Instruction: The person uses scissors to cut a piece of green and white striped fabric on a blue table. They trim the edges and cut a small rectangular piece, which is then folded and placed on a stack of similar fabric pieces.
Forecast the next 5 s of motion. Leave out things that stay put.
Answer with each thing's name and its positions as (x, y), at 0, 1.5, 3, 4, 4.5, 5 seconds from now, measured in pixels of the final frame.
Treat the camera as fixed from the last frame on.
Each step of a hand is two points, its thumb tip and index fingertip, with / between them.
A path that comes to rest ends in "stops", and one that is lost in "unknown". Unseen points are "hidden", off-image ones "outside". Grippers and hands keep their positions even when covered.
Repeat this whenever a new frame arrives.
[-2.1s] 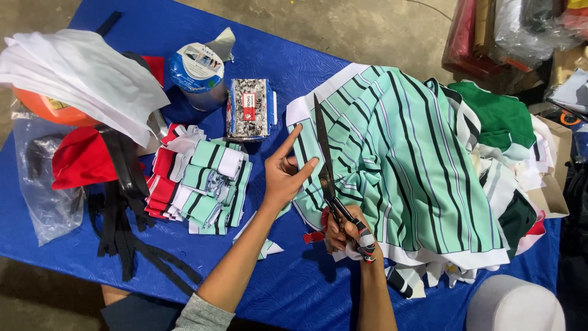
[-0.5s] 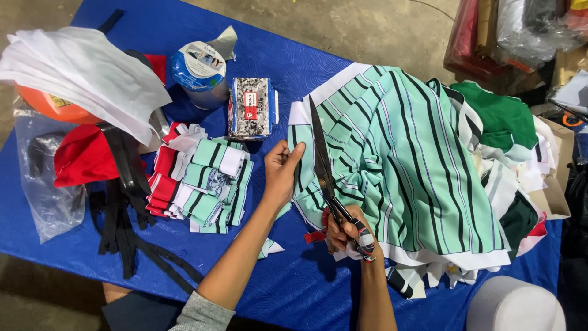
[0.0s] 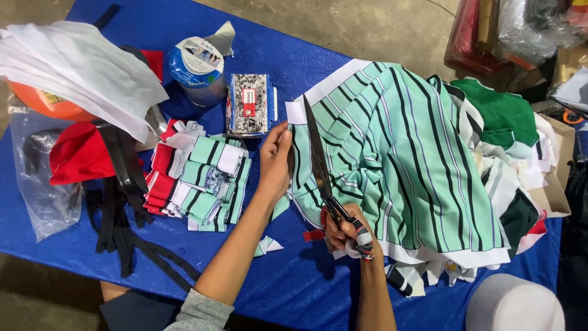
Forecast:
left hand: (283, 130)/(290, 129) (295, 141)/(292, 147) (302, 144)/(298, 147) (303, 148)/(300, 149) stops

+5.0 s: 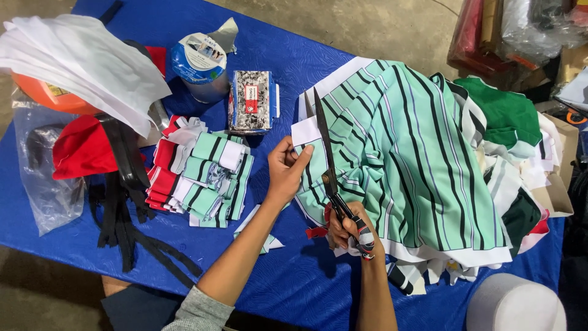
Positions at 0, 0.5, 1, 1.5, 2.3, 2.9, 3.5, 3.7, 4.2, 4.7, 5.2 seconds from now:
large black scissors with wrapped handles: (331, 186) (332, 187) (341, 181) (382, 161) (382, 188) stops
mint green striped fabric strip: (313, 175) (314, 175) (305, 168) (306, 154) (315, 174) (288, 277) (282, 291) (279, 300) (281, 292) (290, 282) (272, 284)
left hand: (310, 146)/(306, 148) (312, 147)/(309, 149) (301, 139)/(300, 135) (302, 138)/(308, 133) (315, 157)/(317, 154) (301, 295)/(308, 278) (285, 291)/(284, 293) (287, 305)/(278, 307) (287, 311)/(272, 314) (286, 305)/(287, 295) (277, 295)/(271, 288)
right hand: (340, 219)/(337, 229) (335, 217)/(336, 230) (341, 217)/(335, 228) (371, 202)/(386, 194) (314, 187)/(314, 195) (311, 269)/(310, 269) (291, 310)/(293, 285) (283, 313)/(278, 304) (289, 303)/(286, 290) (304, 292)/(301, 280) (279, 329)/(287, 300)

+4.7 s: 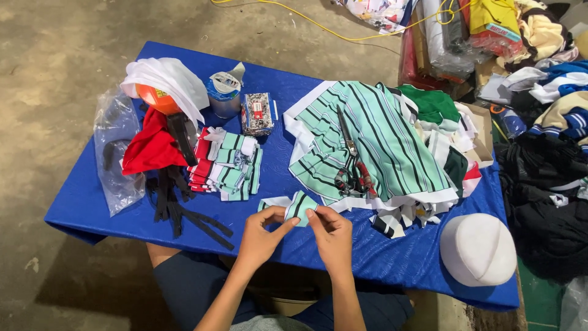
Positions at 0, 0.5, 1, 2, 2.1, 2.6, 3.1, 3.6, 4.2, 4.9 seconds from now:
mint green striped fabric strip: (298, 208) (285, 212) (294, 220) (295, 215) (296, 218) (287, 216) (289, 212) (296, 212) (307, 195) (315, 154)
left hand: (297, 220)/(297, 216) (290, 217)/(285, 217) (294, 222)/(296, 206) (283, 210)/(289, 203) (284, 212)/(288, 204) (274, 202)/(282, 196) (274, 198)/(288, 192) (291, 209)/(291, 207) (302, 216)/(301, 213) (292, 169)/(297, 161)
right hand: (307, 212)/(305, 209) (294, 225)/(297, 205) (302, 220)/(302, 216) (312, 205)/(308, 207) (312, 207)/(310, 209) (299, 208)/(298, 211) (298, 210)/(299, 209) (309, 200)/(305, 200) (315, 170)/(318, 171) (311, 193)/(310, 188)

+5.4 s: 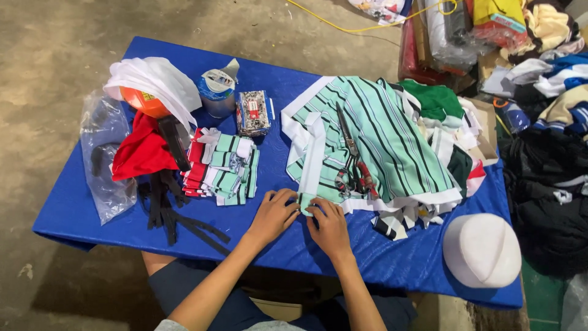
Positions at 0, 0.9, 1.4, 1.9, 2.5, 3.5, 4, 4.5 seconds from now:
mint green striped fabric strip: (312, 164) (307, 186) (308, 191) (308, 187) stops
left hand: (297, 213)/(298, 209) (298, 247)/(309, 244) (292, 240)/(302, 241) (297, 243)/(302, 238) (298, 239)/(301, 223) (298, 236)/(300, 227) (299, 237)/(300, 227) (295, 234)/(298, 229)
right hand: (310, 217)/(307, 212) (309, 238)/(313, 223) (315, 232)/(314, 227) (298, 254)/(307, 240) (310, 237)/(312, 228) (310, 231)/(314, 230) (307, 239)/(312, 230) (309, 234)/(308, 230)

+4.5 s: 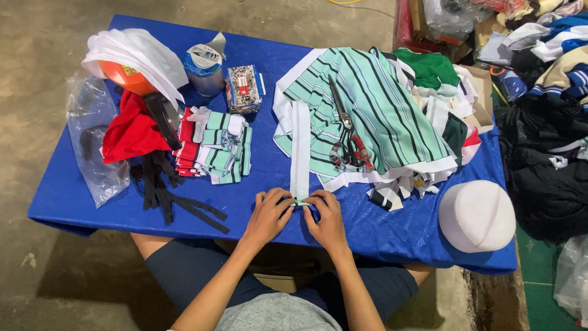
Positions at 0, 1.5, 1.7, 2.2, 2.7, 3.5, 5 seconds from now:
mint green striped fabric strip: (300, 159) (300, 161) (300, 163) (299, 166) (299, 166) (298, 172) (293, 180)

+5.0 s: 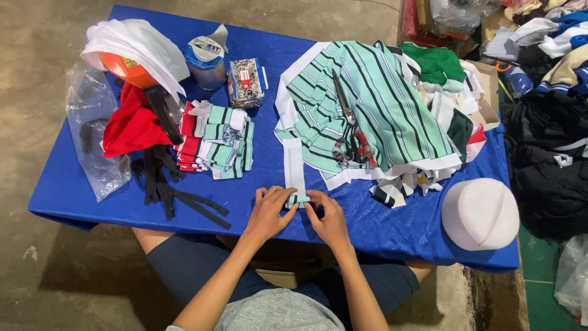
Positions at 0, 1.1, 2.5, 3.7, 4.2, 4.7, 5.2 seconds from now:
mint green striped fabric strip: (295, 177) (293, 180) (297, 187) (296, 187) (297, 194) stops

